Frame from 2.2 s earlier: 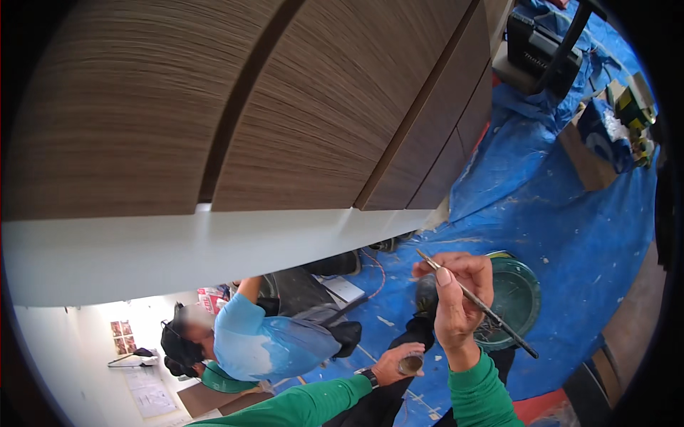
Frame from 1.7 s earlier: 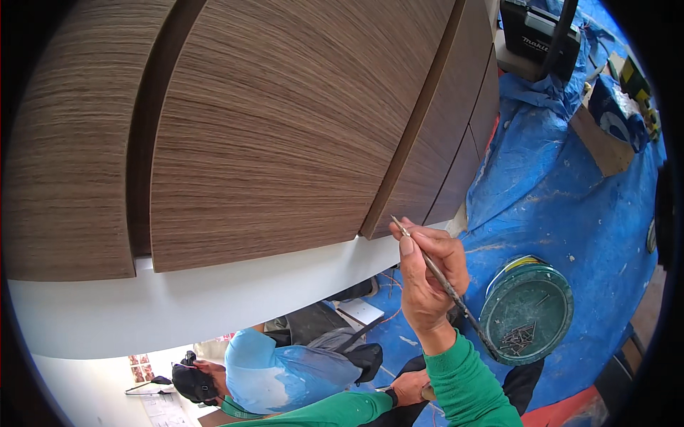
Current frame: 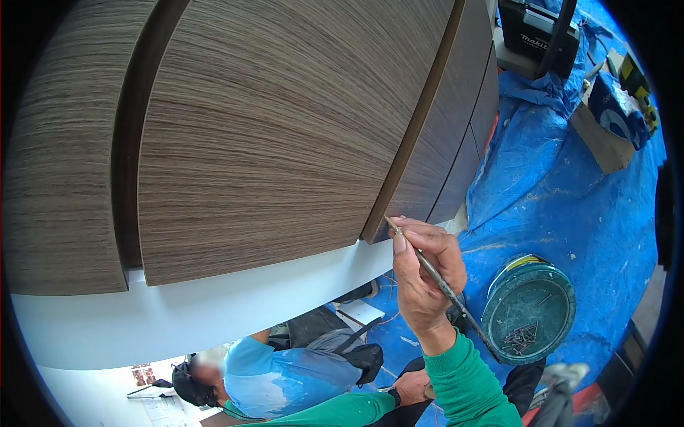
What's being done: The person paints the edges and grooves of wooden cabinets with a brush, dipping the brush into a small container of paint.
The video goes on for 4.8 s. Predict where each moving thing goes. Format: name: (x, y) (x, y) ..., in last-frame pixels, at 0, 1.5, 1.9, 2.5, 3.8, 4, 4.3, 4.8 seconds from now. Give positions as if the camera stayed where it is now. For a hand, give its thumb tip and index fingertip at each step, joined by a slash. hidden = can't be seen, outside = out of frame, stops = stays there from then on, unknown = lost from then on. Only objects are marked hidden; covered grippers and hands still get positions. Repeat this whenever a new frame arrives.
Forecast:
thin paintbrush: (441, 285) (436, 294) (435, 294) (434, 302) (522, 329) (584, 378) hidden hidden
small tin of brown paint: hidden hidden hidden hidden (444, 382) (455, 385) (495, 398) outside
right hand: (394, 241)/(407, 234) (386, 253)/(397, 250) (387, 254)/(397, 250) (382, 261)/(392, 259) (498, 303)/(503, 302) (568, 361)/(570, 362) unknown

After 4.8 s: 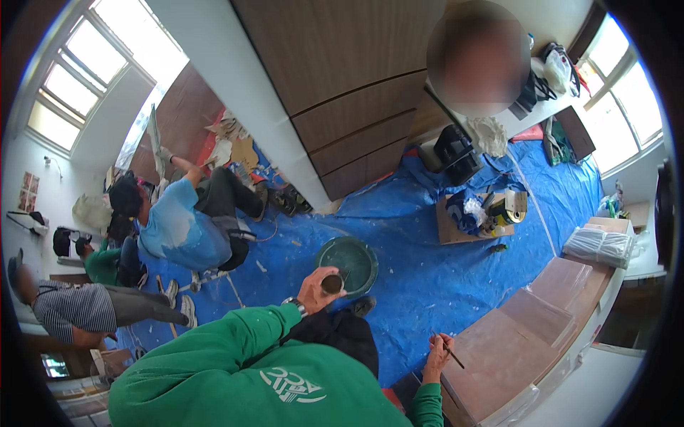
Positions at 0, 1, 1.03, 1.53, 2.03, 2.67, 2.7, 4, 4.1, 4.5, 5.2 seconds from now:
thin paintbrush: (451, 354) (441, 366) (442, 366) (492, 336) (459, 299) hidden hidden (436, 282) (452, 281) (473, 292) (430, 247)
small tin of brown paint: (332, 284) (255, 304) (254, 304) (279, 307) (316, 320) (290, 315) (289, 315) (333, 282) (336, 278) (350, 267) (358, 225)
green lidded bucket: (348, 266) (348, 266) (348, 266) (348, 266) (348, 266) (342, 273) (343, 273) (424, 263) (438, 265) (462, 272) (458, 273)
left hand: (344, 291)/(336, 270) (270, 306)/(254, 292) (270, 306)/(253, 292) (297, 303)/(275, 295) (338, 317)/(314, 304) (307, 319)/(289, 304) (306, 319)/(289, 303) (354, 286)/(335, 265) (355, 284)/(337, 262) (368, 271)/(352, 249) (372, 230)/(362, 206)
right hand: (440, 335)/(438, 337) (427, 353)/(428, 353) (428, 353)/(429, 353) (483, 319)/(480, 321) (450, 293)/(448, 288) (384, 286)/(379, 289) (384, 285)/(381, 287) (436, 269)/(433, 272) (449, 268)/(447, 273) (476, 277)/(474, 282) (424, 232)/(420, 233)

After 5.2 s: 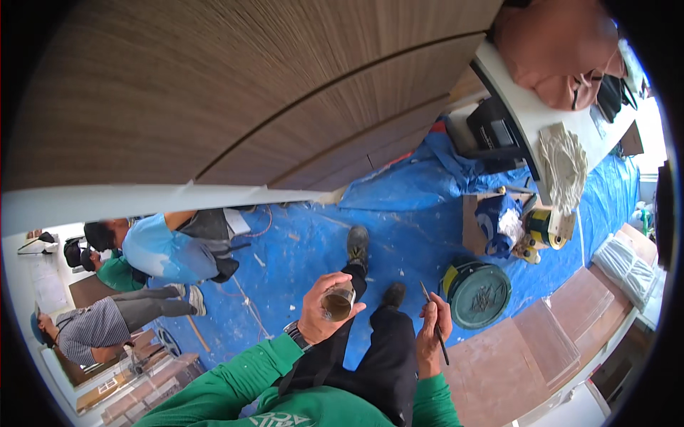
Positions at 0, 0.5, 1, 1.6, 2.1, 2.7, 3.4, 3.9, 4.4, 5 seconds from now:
thin paintbrush: (436, 323) (429, 290) (455, 223) (420, 232) (430, 240) (438, 246) (454, 216) (441, 171) (440, 163) (439, 165)
small tin of brown paint: (338, 303) (347, 251) (410, 189) (383, 201) (399, 211) (403, 214) (380, 177) (392, 180) stops
left hand: (359, 304)/(345, 277) (368, 254)/(356, 225) (419, 198)/(408, 175) (387, 206)/(378, 186) (398, 212)/(395, 194) (400, 215)/(399, 198) (406, 187)/(388, 165) (404, 193)/(399, 167) stops
right hand: (433, 303)/(428, 296) (422, 278)/(425, 273) (452, 217)/(454, 214) (406, 228)/(416, 223) (414, 231)/(415, 229) (421, 239)/(420, 235) (450, 205)/(448, 195) (436, 151)/(437, 149) (440, 144)/(441, 140) (438, 144)/(441, 142)

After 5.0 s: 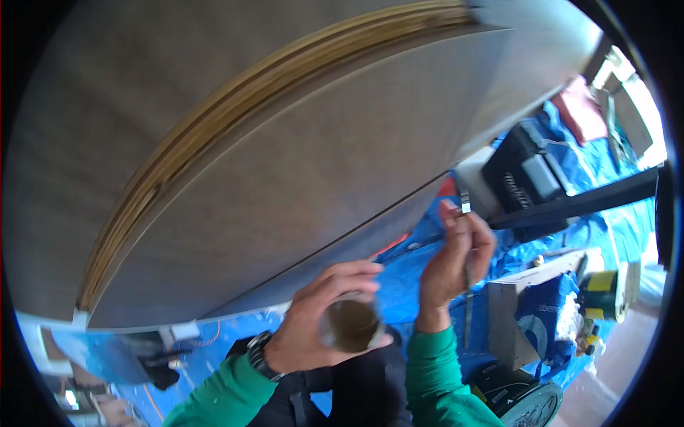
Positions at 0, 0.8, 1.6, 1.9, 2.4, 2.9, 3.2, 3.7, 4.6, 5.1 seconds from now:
thin paintbrush: (468, 267) (510, 319) (350, 378) (292, 384) (378, 297) (522, 266) (478, 278) (463, 263) (461, 250) (463, 249)
small tin of brown paint: (352, 323) (430, 354) outside outside outside (333, 402) (316, 351) (315, 307) (309, 299) (311, 300)
left hand: (390, 345)/(383, 290) (426, 375)/(422, 328) outside outside outside (379, 423)/(362, 368) (363, 370)/(334, 317) (357, 323)/(332, 281) (351, 315)/(325, 274) (353, 313)/(326, 274)
right hand: (464, 221)/(469, 217) (507, 274)/(486, 243) (342, 341)/(322, 336) (292, 349)/(271, 346) (386, 269)/(374, 264) (515, 222)/(500, 209) (485, 243)/(466, 225) (453, 210)/(456, 216) (458, 198)/(456, 206) (458, 197)/(457, 204)

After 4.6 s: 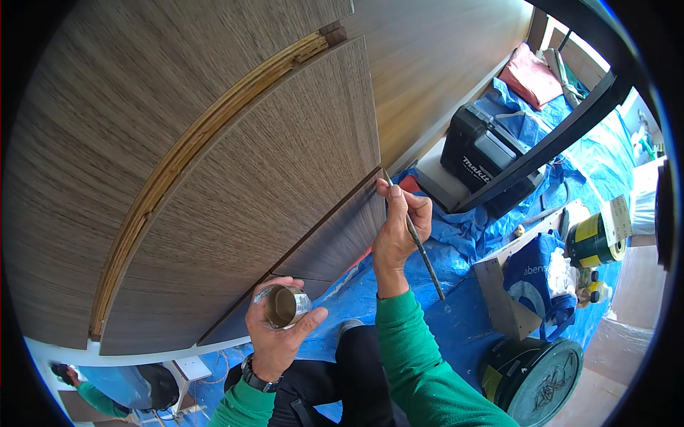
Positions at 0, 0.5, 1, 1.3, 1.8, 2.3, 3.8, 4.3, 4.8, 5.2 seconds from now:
thin paintbrush: (414, 234) (416, 233) (414, 232) (415, 233) (415, 232) (412, 235) (411, 240) (403, 244) stops
right hand: (397, 188)/(398, 196) (397, 187)/(399, 194) (396, 189)/(396, 195) (398, 187)/(397, 193) (396, 186)/(396, 193) (392, 189)/(393, 196) (390, 193)/(391, 198) (381, 200)/(382, 205) stops

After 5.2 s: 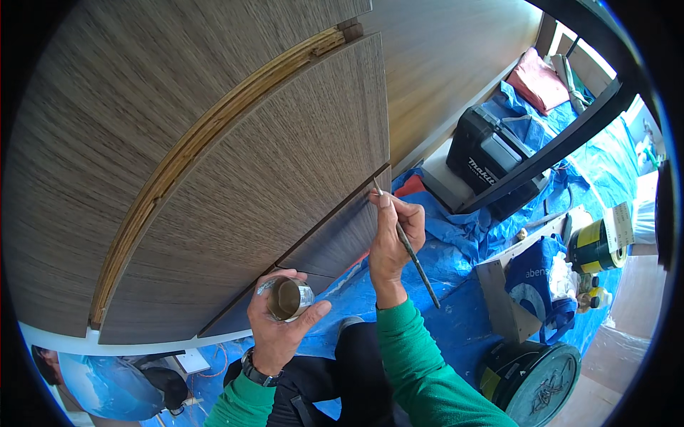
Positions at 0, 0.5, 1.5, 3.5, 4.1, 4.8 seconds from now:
thin paintbrush: (407, 243) (403, 248) (397, 256) (405, 252) (402, 252) (382, 260)
right hand: (384, 200)/(387, 205) (378, 207)/(382, 212) (367, 217)/(372, 219) (379, 208)/(382, 210) (379, 204)/(383, 206) (372, 211)/(382, 203)

